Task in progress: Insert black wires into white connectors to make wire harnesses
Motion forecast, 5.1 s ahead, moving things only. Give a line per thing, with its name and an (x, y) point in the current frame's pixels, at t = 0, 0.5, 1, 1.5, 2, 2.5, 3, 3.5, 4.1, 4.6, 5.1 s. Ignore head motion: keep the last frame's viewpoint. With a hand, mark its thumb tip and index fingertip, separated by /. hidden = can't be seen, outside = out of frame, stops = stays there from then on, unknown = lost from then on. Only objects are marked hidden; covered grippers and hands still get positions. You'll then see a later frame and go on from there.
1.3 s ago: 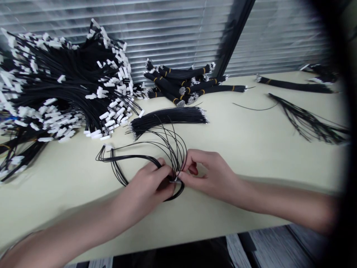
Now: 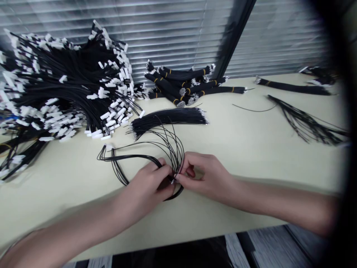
single black wire: (180, 140) (179, 139) (179, 146) (201, 133) (213, 132) (219, 134) (220, 134) (220, 135) (213, 140) (213, 150) (213, 151)
right hand: (179, 176)/(187, 178) (179, 177)/(187, 175) (203, 165)/(200, 169) (190, 175)/(183, 180) (191, 178)/(186, 179) (189, 178)/(183, 175) (187, 177)/(183, 176) (186, 178)/(182, 176) (180, 180)/(180, 180) (182, 177)/(183, 183) (180, 178)/(182, 184)

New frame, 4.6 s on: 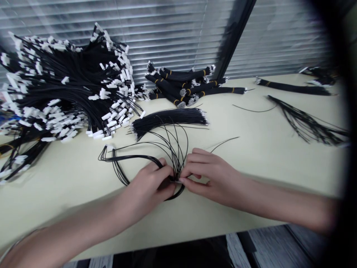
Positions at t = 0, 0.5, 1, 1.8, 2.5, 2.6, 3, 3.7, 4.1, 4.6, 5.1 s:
single black wire: (214, 150) (213, 151) (212, 152) (205, 155) (222, 158) (203, 165) (189, 180) (198, 141) stops
single black wire: hidden hidden hidden hidden (178, 126) (180, 135) (187, 158) (173, 142) (173, 142) (173, 142) (171, 144)
right hand: (182, 176)/(184, 183) (181, 178)/(183, 183) (180, 180)/(182, 183) (195, 141)/(196, 147) (204, 134)/(197, 136) (202, 153)/(197, 153) (218, 225)/(225, 219) (180, 176)/(181, 179) (180, 175)/(183, 178) (182, 175)/(179, 177) (178, 178)/(179, 181)

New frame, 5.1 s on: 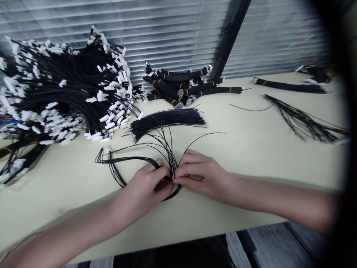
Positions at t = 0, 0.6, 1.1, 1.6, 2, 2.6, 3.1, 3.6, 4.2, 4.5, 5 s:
black wire harness with white connectors: (156, 165) (157, 164) (150, 161) (158, 165) (170, 156) (170, 158) stops
single black wire: hidden hidden hidden hidden (168, 121) (179, 141) (178, 143) (178, 142) stops
left hand: (171, 181)/(169, 186) (170, 182)/(166, 187) (170, 179)/(172, 181) (175, 183)/(176, 187) (183, 180)/(185, 182) (183, 179)/(184, 182) (182, 178)/(182, 182) (182, 178)/(182, 182) (183, 178)/(187, 179) stops
right hand: (176, 179)/(177, 182) (167, 147)/(155, 134) (181, 110)/(177, 114) (200, 118)/(199, 122) (199, 120)/(198, 124) (195, 168)/(198, 164) (194, 170)/(195, 168) (194, 169)/(193, 167) (195, 166)/(191, 166) stops

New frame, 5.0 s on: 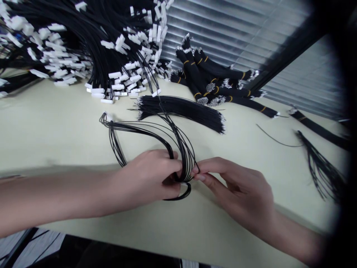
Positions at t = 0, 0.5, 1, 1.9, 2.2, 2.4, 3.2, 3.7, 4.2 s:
single black wire: (186, 137) (186, 136) (185, 135) (188, 135) (193, 134) (190, 141) (191, 140) (190, 139) (192, 143)
left hand: (175, 179)/(180, 183) (175, 179)/(176, 185) (176, 180)/(172, 185) (177, 180)/(176, 185) (177, 182)/(179, 184) (175, 183)/(178, 185) (177, 182)/(181, 184) (176, 181)/(174, 186) (174, 181)/(178, 186)
right hand: (201, 173)/(194, 174) (196, 181)/(189, 175) (195, 183)/(184, 179) (193, 178)/(189, 180) (207, 170)/(202, 175) (203, 172)/(201, 177) (196, 176)/(192, 179) (192, 178)/(189, 181) (197, 174)/(194, 177)

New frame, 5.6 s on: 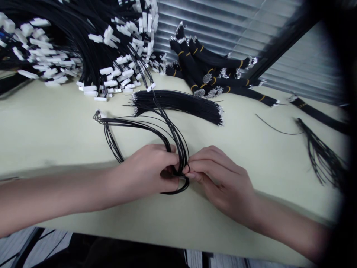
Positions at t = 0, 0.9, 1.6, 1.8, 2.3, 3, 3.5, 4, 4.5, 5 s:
single black wire: (181, 136) (183, 136) (187, 122) (184, 107) (191, 121) (191, 122) (188, 126) hidden hidden hidden
single black wire: hidden hidden hidden hidden hidden (177, 102) (183, 115) (184, 129) (189, 128) (182, 134)
right hand: (193, 170)/(186, 175) (188, 176)/(185, 178) (184, 121)/(187, 125) (180, 76)/(182, 90) (212, 112)/(211, 115) (214, 116)/(213, 118) (203, 150)/(204, 150) (191, 169)/(195, 171) (189, 172)/(191, 175) (193, 172)/(187, 175)

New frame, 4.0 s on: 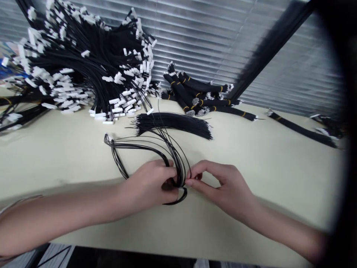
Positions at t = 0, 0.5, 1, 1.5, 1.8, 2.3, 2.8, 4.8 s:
right hand: (188, 180)/(191, 181) (187, 183)/(189, 185) (190, 183)/(185, 186) (191, 183)/(184, 186) (190, 183)/(184, 186) (188, 184)/(185, 187) (175, 174)/(172, 144) (142, 117)/(138, 123)

